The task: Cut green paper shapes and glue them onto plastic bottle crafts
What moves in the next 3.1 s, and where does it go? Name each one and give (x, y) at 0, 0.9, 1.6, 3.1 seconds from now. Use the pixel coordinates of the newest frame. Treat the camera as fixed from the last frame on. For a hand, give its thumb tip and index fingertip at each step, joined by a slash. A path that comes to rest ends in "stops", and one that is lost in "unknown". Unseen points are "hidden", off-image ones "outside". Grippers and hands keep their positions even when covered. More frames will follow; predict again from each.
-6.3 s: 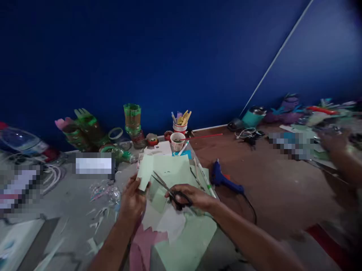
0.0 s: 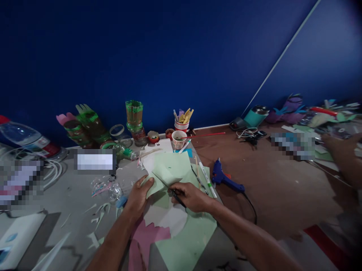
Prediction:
black-handled scissors: (172, 191) (172, 192) (172, 192) (179, 177)
right hand: (174, 200)/(168, 196) (171, 202)/(168, 196) (171, 201)/(166, 196) (178, 176)/(174, 178)

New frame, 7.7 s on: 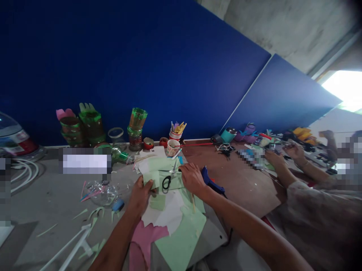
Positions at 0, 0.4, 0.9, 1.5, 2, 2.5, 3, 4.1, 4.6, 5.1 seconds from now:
black-handled scissors: (170, 177) (170, 173) (160, 175) (163, 184) (168, 171) (170, 177) (166, 182) (167, 182) (166, 185) (164, 184)
folded light green paper piece: (151, 180) (159, 184) (154, 182) (150, 179) (150, 177) (157, 177) (152, 176) (154, 177) (153, 178) (148, 176)
left hand: (154, 179)/(153, 179) (162, 183)/(161, 184) (160, 183)/(159, 185) (154, 179)/(158, 177) (155, 179)/(155, 179) (159, 180)/(158, 178) (156, 177)/(153, 179) (158, 179)/(156, 181) (160, 179)/(157, 180) (156, 177)/(152, 178)
right hand: (184, 173)/(179, 170) (181, 170)/(176, 166) (166, 174)/(162, 174) (166, 178)/(160, 183) (168, 178)/(163, 171) (170, 185)/(166, 176) (169, 193)/(164, 181) (170, 192)/(165, 179) (170, 194)/(164, 181) (169, 195)/(163, 181)

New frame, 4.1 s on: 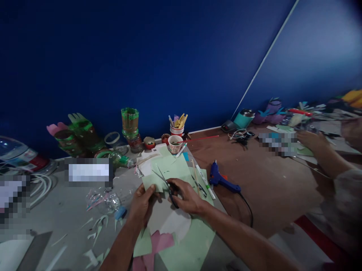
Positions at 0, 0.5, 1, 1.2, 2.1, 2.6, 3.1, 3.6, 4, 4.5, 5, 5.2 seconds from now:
black-handled scissors: (168, 186) (167, 189) (165, 189) (164, 189) (162, 193) (163, 191) stops
folded light green paper piece: (152, 183) (150, 185) (145, 183) (144, 182) (143, 182) (144, 182) (144, 182) (144, 182) (143, 182) (144, 182) (146, 183) (148, 184)
right hand: (172, 198)/(165, 184) (172, 199)/(165, 184) (172, 201)/(164, 185) (170, 203)/(163, 186) (168, 207)/(162, 189) (169, 204)/(162, 190) (169, 202)/(162, 189) stops

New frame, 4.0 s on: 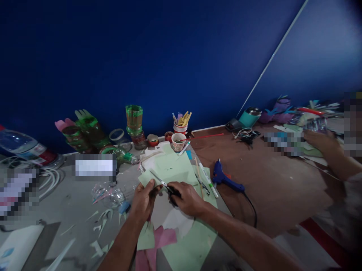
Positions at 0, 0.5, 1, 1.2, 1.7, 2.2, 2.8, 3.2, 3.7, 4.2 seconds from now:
left hand: (156, 179)/(154, 180) (157, 180)/(154, 180) (158, 181)/(156, 182) (160, 182)/(159, 185) (160, 183)/(160, 186) (159, 182)/(157, 182) (155, 179)/(149, 187) (154, 179)/(149, 182) (155, 179)/(152, 181) (153, 179)/(148, 178)

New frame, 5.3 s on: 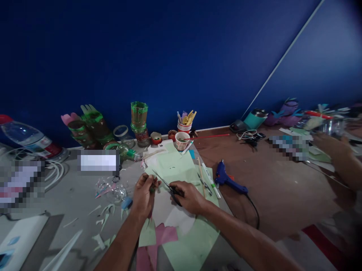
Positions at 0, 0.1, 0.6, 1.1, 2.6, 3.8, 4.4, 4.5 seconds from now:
folded light green paper piece: (152, 174) (152, 174) (153, 174) (158, 177) (158, 179) stops
left hand: (154, 175)/(150, 177) (154, 175)/(150, 177) (156, 176)/(151, 178) (160, 178)/(159, 176) (165, 180)/(166, 188) stops

